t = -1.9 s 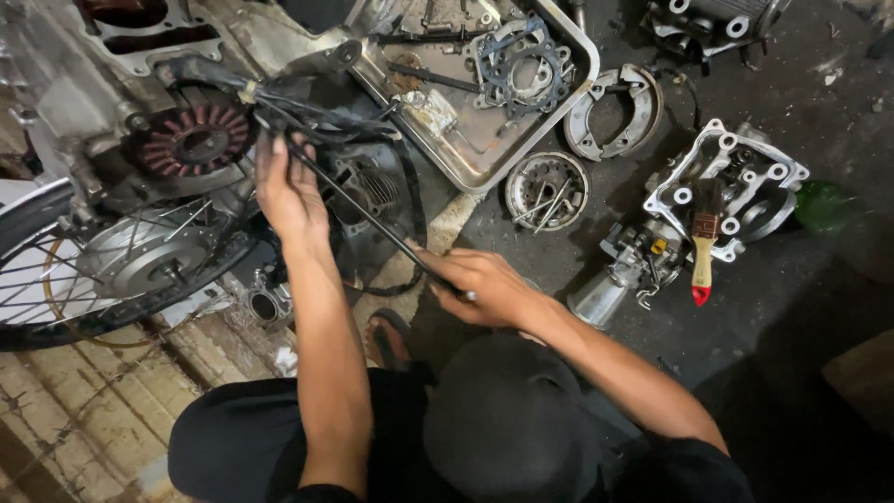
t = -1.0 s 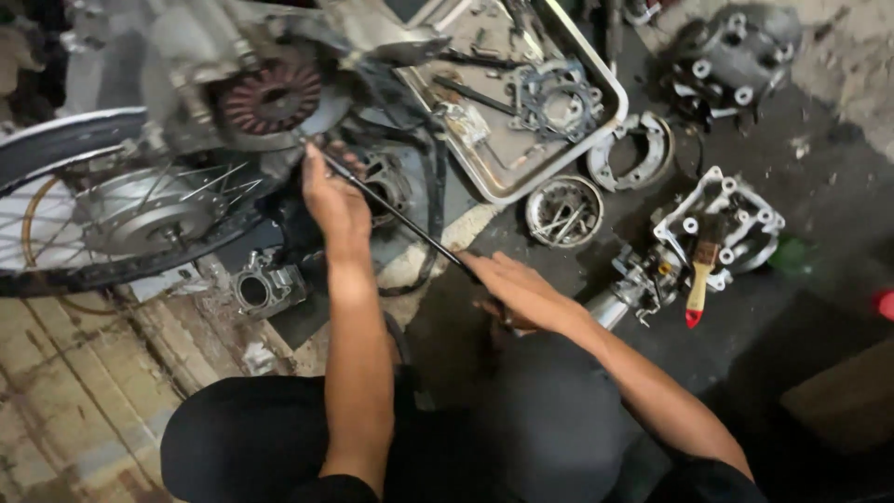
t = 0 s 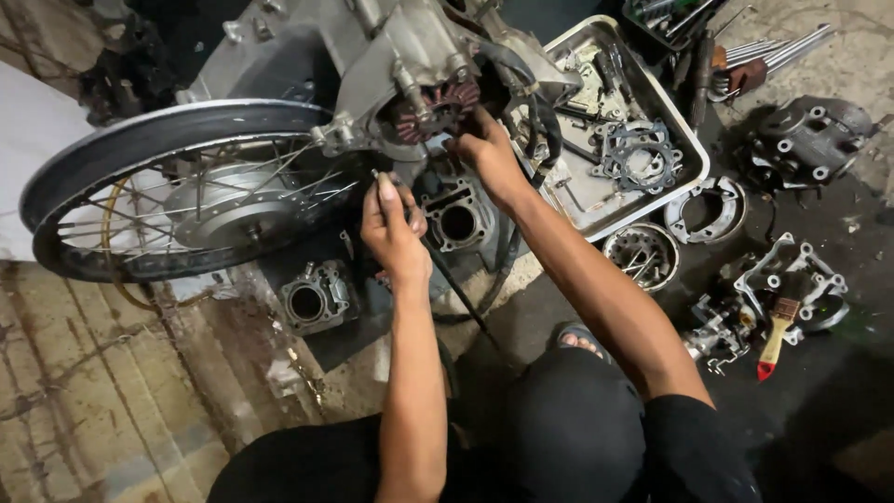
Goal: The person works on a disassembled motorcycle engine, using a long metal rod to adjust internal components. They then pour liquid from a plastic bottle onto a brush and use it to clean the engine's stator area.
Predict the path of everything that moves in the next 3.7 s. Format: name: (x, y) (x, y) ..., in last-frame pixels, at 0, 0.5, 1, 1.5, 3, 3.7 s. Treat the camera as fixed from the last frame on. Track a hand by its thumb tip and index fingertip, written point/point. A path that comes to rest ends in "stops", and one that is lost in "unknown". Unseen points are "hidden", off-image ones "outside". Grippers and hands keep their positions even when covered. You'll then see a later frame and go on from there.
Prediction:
black T-handle socket wrench: (441, 267) (449, 283) (436, 284) (428, 286) (433, 292) (457, 253)
left hand: (380, 185)/(394, 175) (387, 189)/(399, 175) (372, 190)/(383, 178) (369, 191)/(380, 176) (369, 191)/(383, 184) (330, 200)/(344, 194)
right hand: (456, 149)/(452, 124) (465, 145)/(475, 99) (460, 164)/(473, 113) (442, 189)/(429, 127) (465, 201)/(447, 167) (544, 297)/(534, 284)

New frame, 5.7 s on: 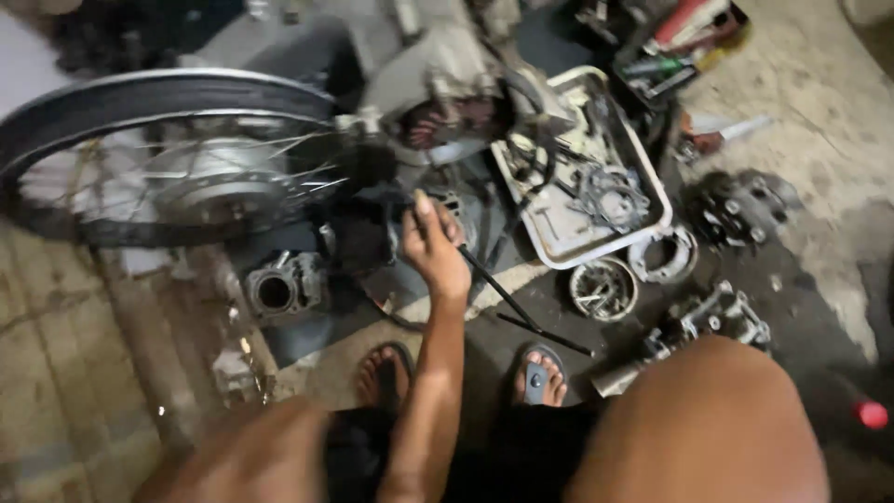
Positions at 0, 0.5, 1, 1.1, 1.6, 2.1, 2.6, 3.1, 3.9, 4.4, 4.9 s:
black T-handle socket wrench: (483, 274) (461, 273) (457, 275) (455, 270) (456, 277) (486, 265) (501, 251) (504, 246) (506, 251) (530, 256) (533, 259)
left hand: (411, 192)/(435, 208) (399, 195)/(419, 206) (388, 201)/(409, 213) (386, 202)/(408, 212) (386, 201)/(402, 208) (396, 191)/(410, 196) (412, 200)/(424, 193) (405, 207)/(421, 198) (411, 209)/(420, 198) (429, 207)/(443, 200) (441, 209)/(452, 202)

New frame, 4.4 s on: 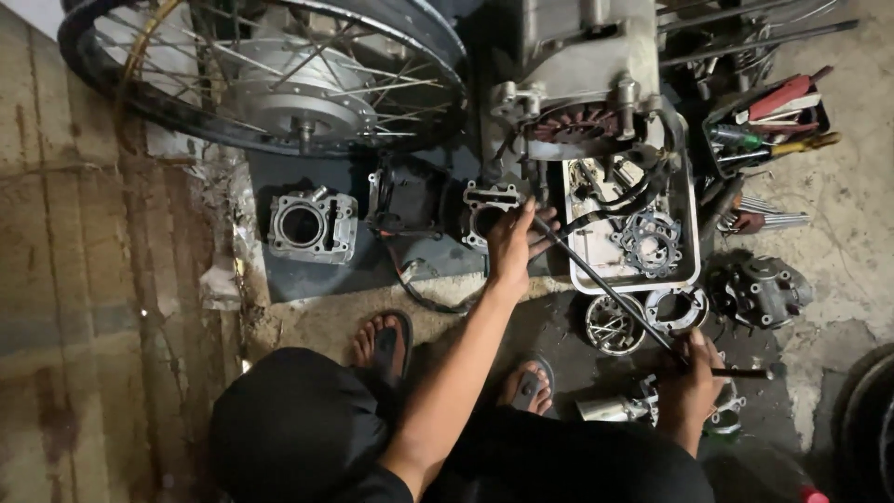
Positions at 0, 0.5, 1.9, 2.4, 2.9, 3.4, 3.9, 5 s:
black T-handle socket wrench: (603, 286) (600, 290) (574, 283) (580, 282) (608, 301) (620, 314) (639, 334) (657, 334)
left hand: (530, 205)/(539, 203) (537, 211)/(544, 207) (521, 209)/(528, 209) (516, 206)/(526, 204) (535, 225)/(543, 225) (557, 230)/(563, 227) (599, 249)/(606, 242) (598, 261)/(593, 257)
right hand: (699, 341)/(680, 335) (686, 348)/(674, 344) (640, 347)/(632, 338) (661, 341)/(649, 336) (703, 367)/(679, 364) (713, 380)/(679, 371) (717, 410)/(679, 398) (699, 421)/(672, 402)

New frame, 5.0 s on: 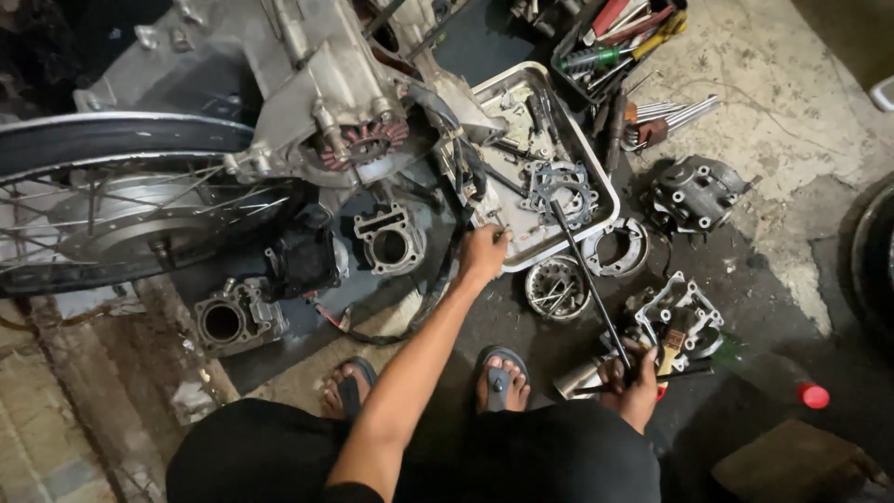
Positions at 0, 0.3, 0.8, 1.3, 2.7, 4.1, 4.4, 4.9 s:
black T-handle socket wrench: (590, 282) (574, 284) (557, 286) (548, 297) (536, 277) stops
paintbrush with red-tipped handle: (669, 355) (669, 355) (669, 355) (669, 355) (669, 355) (663, 343) (662, 352) (583, 310)
left hand: (506, 236)/(503, 233) (507, 227)/(503, 219) (509, 230)/(509, 249) (500, 248)/(500, 245) (503, 243)/(503, 242) (498, 217)/(525, 231) (543, 267)/(540, 247) (574, 321)/(577, 309)
right hand: (658, 352)/(628, 343) (648, 347)/(617, 339) (637, 345)/(603, 338) (614, 350)/(580, 341) (584, 361)/(580, 373) (673, 357)/(677, 348) (677, 368)/(677, 360) (648, 347)/(667, 337)

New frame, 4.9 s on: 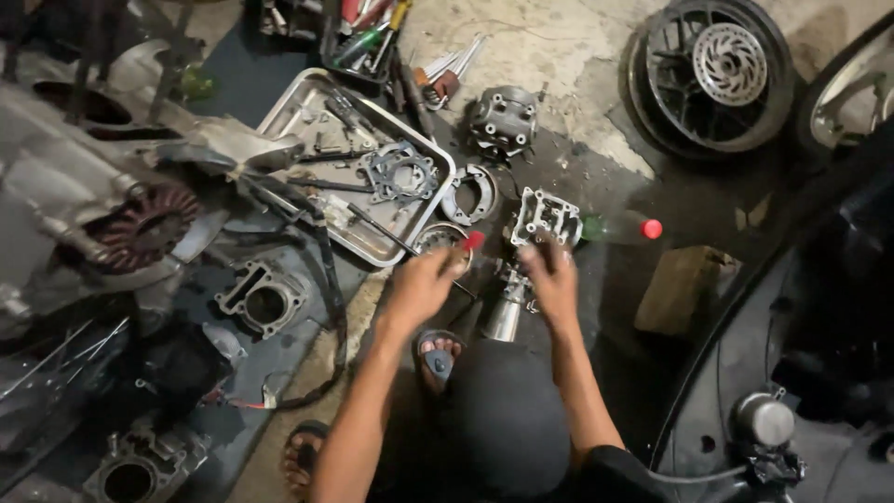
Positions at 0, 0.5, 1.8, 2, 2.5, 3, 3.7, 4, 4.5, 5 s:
paintbrush with red-tipped handle: (455, 257) (414, 240) (265, 367) (275, 371) (281, 372) (290, 363) (301, 358) stops
clear plastic bottle with red cap: (613, 228) (613, 228) (274, 321) (250, 329) (293, 284) (291, 284) (300, 269) (293, 271) (285, 285) (270, 302)
left hand: (458, 271)/(456, 258) (429, 247)/(421, 236) (270, 377)/(267, 364) (277, 384)/(275, 370) (280, 386)/(280, 366) (286, 379)/(288, 362) (296, 379)/(297, 358) (301, 372)/(302, 356) (300, 376)/(300, 363) (302, 376)/(302, 364)
right hand: (528, 253)/(538, 236) (603, 211)/(648, 209) (205, 371)/(230, 312) (171, 388)/(193, 321) (227, 323)/(244, 263) (208, 331)/(248, 266) (226, 305)/(266, 252) (208, 312)/(250, 254) (216, 284)/(262, 247) (182, 311)/(231, 284)

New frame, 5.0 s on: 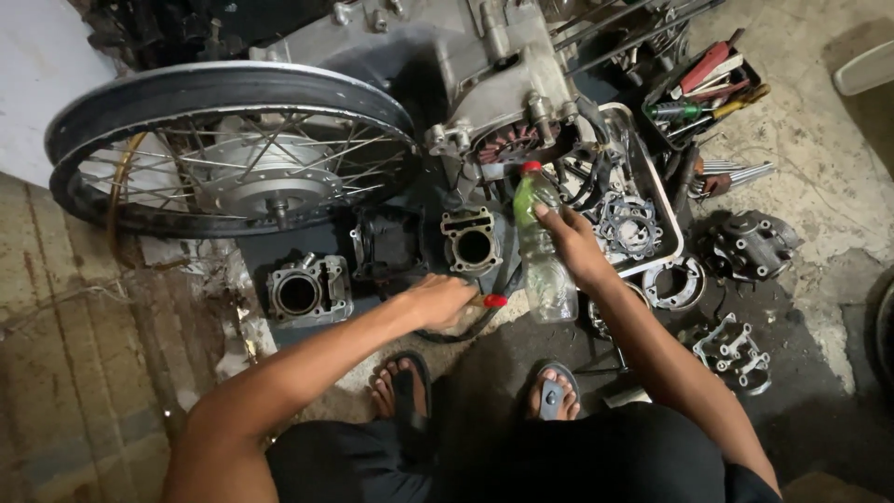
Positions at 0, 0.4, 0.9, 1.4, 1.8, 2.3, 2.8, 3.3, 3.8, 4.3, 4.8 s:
black T-handle socket wrench: (605, 321) (605, 321) (605, 321) (605, 321) (605, 321) (605, 321) (605, 321) (605, 321) (605, 321) (605, 321) (723, 290)
paintbrush with red-tipped handle: (472, 300) (471, 303) (470, 303) (461, 287) (472, 233) (499, 263) (497, 262) (519, 268) (575, 279) (569, 291) (557, 289)
clear plastic bottle with red cap: (543, 243) (543, 242) (527, 245) (526, 249) (524, 248) (523, 261) (520, 266) (543, 272) (597, 288) (580, 297) (572, 298)
left hand: (462, 309)/(462, 301) (464, 312)/(463, 301) (457, 313)/(459, 305) (465, 301)/(453, 302) (506, 262)/(495, 244) (531, 282)/(534, 241) (533, 277)/(529, 240) (549, 287)/(550, 253) (603, 305)/(604, 276) (595, 322)/(595, 290) (581, 316)/(583, 288)
right hand: (519, 204)/(526, 211) (530, 203)/(538, 209) (502, 215)/(522, 217) (510, 243)/(526, 216) (513, 278)/(521, 219) (525, 285)/(521, 223) (541, 277)/(532, 246) (562, 285)/(559, 262) (624, 316)/(629, 289) (613, 346)/(620, 343) (630, 323)/(635, 322)

